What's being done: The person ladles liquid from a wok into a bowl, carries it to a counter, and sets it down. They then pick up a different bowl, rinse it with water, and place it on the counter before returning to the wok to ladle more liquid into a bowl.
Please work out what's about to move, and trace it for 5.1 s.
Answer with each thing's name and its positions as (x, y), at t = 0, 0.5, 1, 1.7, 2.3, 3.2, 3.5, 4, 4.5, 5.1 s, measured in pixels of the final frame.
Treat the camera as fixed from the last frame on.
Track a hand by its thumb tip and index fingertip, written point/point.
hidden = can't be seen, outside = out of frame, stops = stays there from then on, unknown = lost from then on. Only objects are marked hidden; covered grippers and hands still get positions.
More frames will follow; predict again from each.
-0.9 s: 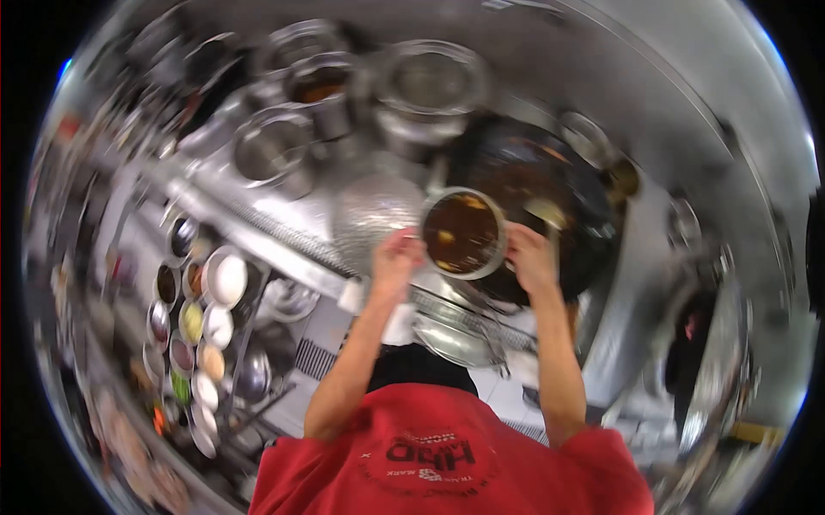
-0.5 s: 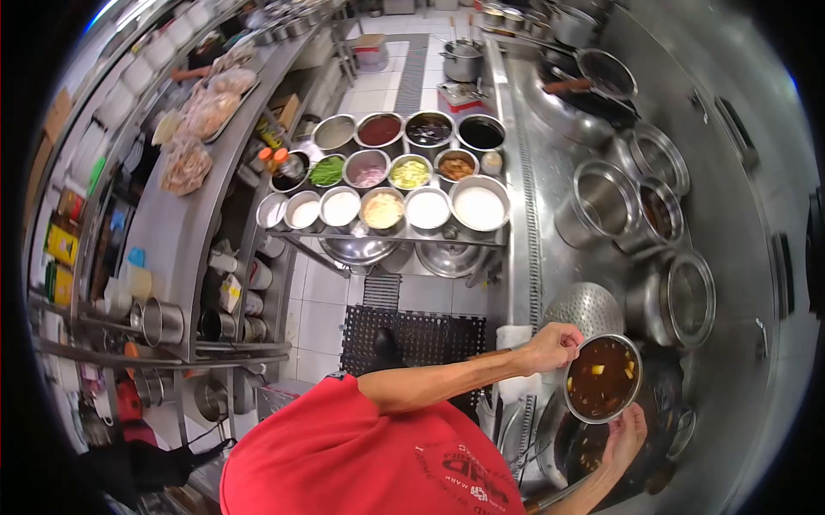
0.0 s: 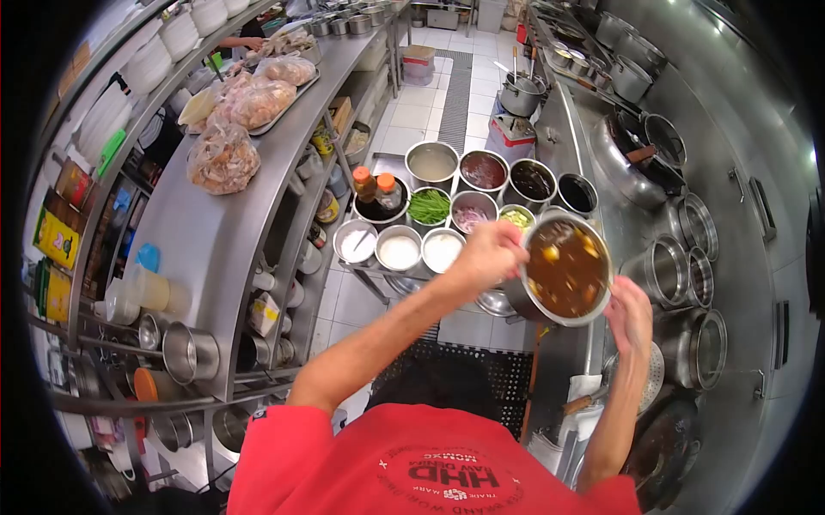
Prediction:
steel bowl of brown sauce: (563, 270) (375, 117) (379, 142) (370, 143) (379, 151) (388, 154) stops
left hand: (527, 251)/(525, 244) (343, 117)/(343, 114) (358, 138)/(356, 135) (343, 131)/(342, 129) (358, 152)/(356, 150) (367, 141)/(367, 142) (335, 153)/(332, 153) (342, 249)/(337, 241) (412, 324)/(413, 314) (177, 399)/(195, 403)
right hand: (616, 281)/(610, 275) (409, 104)/(410, 105) (400, 127)/(399, 129) (390, 131)/(391, 135) (397, 133)/(398, 137) (420, 123)/(419, 120) (424, 134)/(410, 119) (483, 416)/(433, 319) (570, 445)/(565, 443) (512, 405)/(512, 407)

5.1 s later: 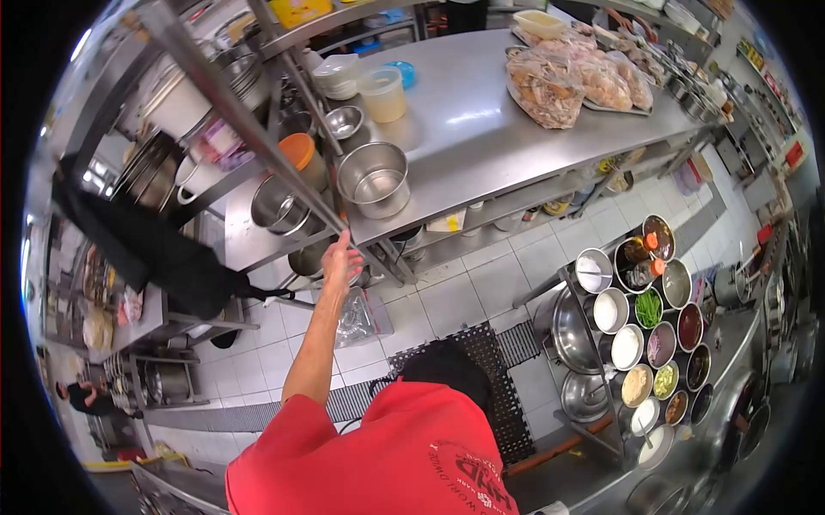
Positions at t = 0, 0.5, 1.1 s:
empty steel bowl: (374, 179) (495, 401) outside

